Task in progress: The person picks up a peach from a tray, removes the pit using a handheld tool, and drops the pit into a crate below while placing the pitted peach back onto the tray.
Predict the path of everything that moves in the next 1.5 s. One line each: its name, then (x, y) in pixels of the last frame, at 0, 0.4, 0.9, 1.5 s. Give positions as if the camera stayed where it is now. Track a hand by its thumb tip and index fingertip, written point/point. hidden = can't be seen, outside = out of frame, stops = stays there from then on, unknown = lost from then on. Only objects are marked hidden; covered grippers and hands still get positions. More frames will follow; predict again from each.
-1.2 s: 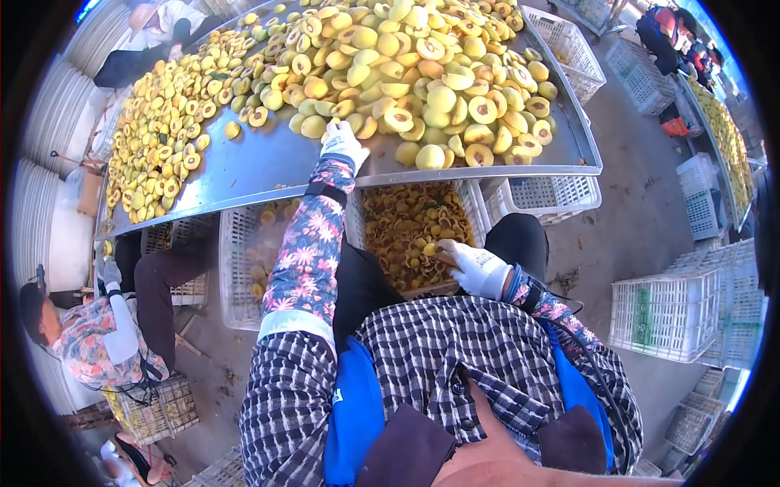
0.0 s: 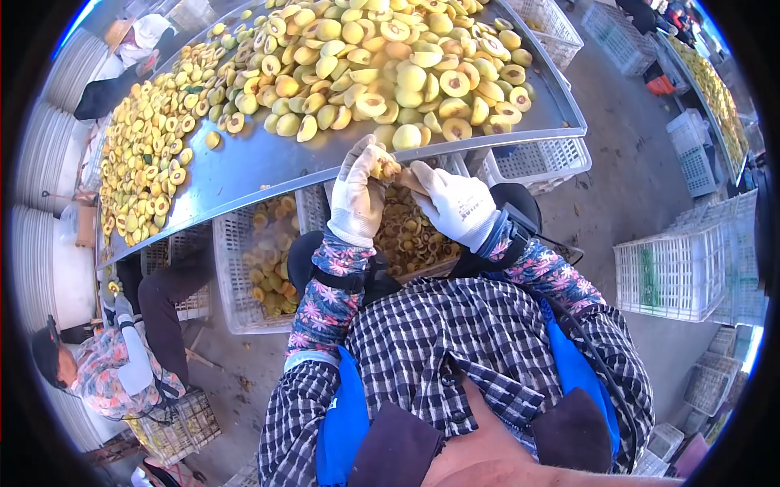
wooden-handled pitting tool: (409, 179) (422, 190) (420, 194) (417, 185)
left hand: (366, 154)/(374, 139) (372, 155)/(378, 141) (370, 157)/(375, 147) (366, 171)/(386, 143)
right hand: (423, 200)/(419, 167) (432, 211)/(431, 179) (433, 212)/(432, 184) (418, 206)/(424, 182)

